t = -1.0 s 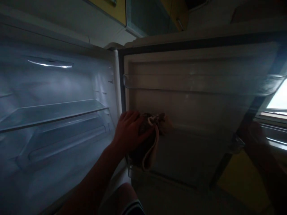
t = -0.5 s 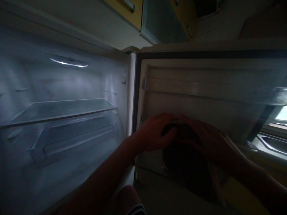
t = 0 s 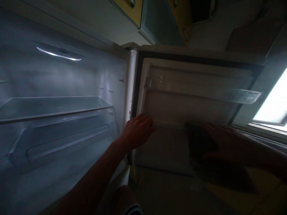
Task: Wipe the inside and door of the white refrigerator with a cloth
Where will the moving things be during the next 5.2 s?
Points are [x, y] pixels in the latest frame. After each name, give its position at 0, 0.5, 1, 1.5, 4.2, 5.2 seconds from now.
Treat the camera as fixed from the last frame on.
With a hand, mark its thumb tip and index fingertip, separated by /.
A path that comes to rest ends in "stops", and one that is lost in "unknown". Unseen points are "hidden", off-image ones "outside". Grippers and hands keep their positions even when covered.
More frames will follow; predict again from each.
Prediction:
brown patterned cloth: [185, 154] [184, 153] [181, 147] [194, 141] [221, 154] [206, 146]

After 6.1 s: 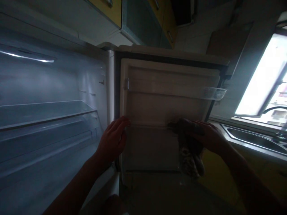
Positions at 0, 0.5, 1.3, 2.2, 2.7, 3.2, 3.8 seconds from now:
brown patterned cloth: [190, 145] [143, 146] [171, 134] [196, 134] [199, 137] [203, 140] [165, 130]
left hand: [123, 132]/[131, 125] [119, 134]/[130, 123] [121, 134]/[132, 124] [121, 133]/[131, 124] [140, 131]/[139, 126] [141, 131]/[139, 131] [142, 130]/[139, 130]
right hand: [186, 130]/[188, 124] [140, 135]/[143, 124] [174, 132]/[177, 122] [203, 137]/[204, 129] unknown

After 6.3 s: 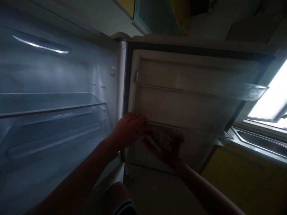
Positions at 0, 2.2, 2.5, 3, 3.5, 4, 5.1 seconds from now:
brown patterned cloth: [164, 141] hidden [160, 103] [240, 115] [180, 106] [203, 108] [158, 109]
left hand: [150, 128]/[144, 126] [149, 128]/[143, 127] [148, 128]/[145, 125] [151, 128]/[146, 126] [145, 86]/[144, 79] [148, 86]/[147, 82] [141, 89]/[145, 79]

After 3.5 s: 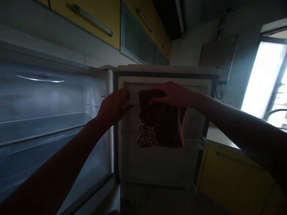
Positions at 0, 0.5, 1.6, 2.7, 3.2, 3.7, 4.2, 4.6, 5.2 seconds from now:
brown patterned cloth: [161, 119] [182, 119] [142, 124] [149, 115] [163, 95] [177, 75] [139, 81] [137, 82] [133, 83]
right hand: [148, 103]/[152, 97] [167, 102]/[174, 99] [135, 106]/[140, 93] [147, 107]/[145, 93] unknown

